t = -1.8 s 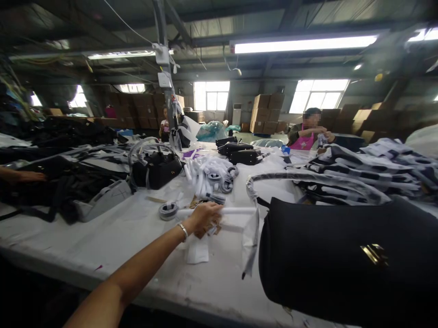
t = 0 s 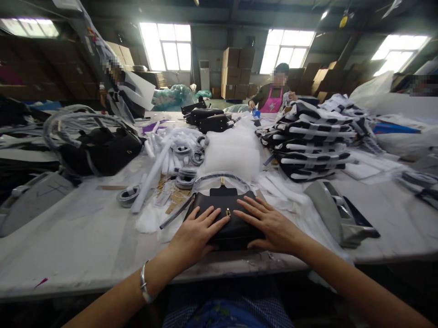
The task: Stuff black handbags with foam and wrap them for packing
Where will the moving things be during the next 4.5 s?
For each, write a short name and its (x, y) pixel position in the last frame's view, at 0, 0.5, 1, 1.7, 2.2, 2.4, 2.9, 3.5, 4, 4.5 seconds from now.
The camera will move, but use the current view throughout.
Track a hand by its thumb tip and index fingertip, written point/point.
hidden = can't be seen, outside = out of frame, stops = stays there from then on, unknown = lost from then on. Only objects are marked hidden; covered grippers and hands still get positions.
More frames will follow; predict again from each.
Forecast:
black handbag with gold clasp: (227, 219) (228, 224) stops
white foam sheet: (232, 153) (232, 153) (232, 153) (228, 151) (221, 147) (211, 186) (221, 216) (227, 217) (227, 219) (217, 216)
left hand: (216, 243)/(230, 218) (209, 246)/(225, 239) (222, 262)/(237, 241) (220, 245)/(234, 240) (227, 257)/(235, 240) (222, 259)/(236, 239) (223, 261)/(232, 242) (233, 248)/(239, 241) (227, 241)/(230, 223) (225, 241)/(226, 223)
right hand: (251, 240)/(236, 211) (253, 243)/(236, 234) (250, 266)/(237, 235) (232, 155)/(233, 146) (235, 150)/(231, 150) (234, 208)/(222, 205) (235, 250)/(221, 236) (235, 252)/(223, 236) (239, 242)/(228, 236) (232, 229)/(229, 227)

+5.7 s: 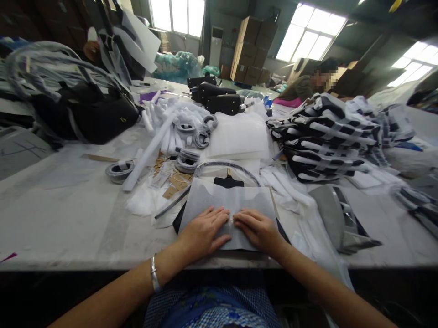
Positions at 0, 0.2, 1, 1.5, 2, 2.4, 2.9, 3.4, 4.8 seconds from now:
black handbag with gold clasp: (230, 219) (230, 219) (230, 219) (230, 219) (229, 209) (228, 210) (227, 214) (229, 215) (231, 225)
white foam sheet: (230, 213) (230, 214) (230, 217) (231, 216) (229, 205) (229, 205) (228, 210) (230, 211) (235, 224)
left hand: (229, 238)/(230, 221) (230, 238)/(230, 222) (230, 236)/(230, 222) (225, 240)/(231, 215) (210, 205)/(215, 198) (216, 199)/(214, 195) (216, 198)/(221, 191) (227, 211)/(228, 203) (229, 239)/(234, 216)
right hand: (238, 224)/(232, 217) (234, 227)/(227, 212) (235, 225)/(227, 207) (238, 226)/(231, 206) (251, 209)/(240, 196) (245, 201)/(239, 201) (243, 198)/(233, 189) (239, 221)/(236, 203) (232, 196)/(229, 192)

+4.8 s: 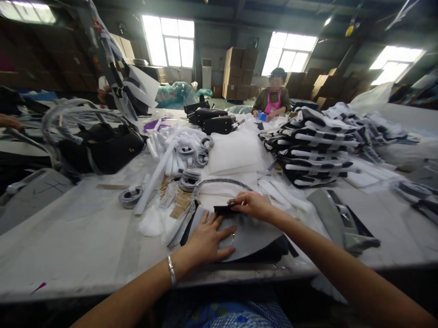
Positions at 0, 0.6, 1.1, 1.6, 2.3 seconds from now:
left hand: (234, 250)/(236, 228) (232, 252)/(231, 230) (231, 255)/(239, 247) (232, 260)/(242, 249) (233, 268)/(240, 247)
right hand: (232, 209)/(229, 206) (238, 240)/(230, 230) (236, 240)/(228, 230) (238, 239)/(232, 236) (233, 236)/(233, 237)

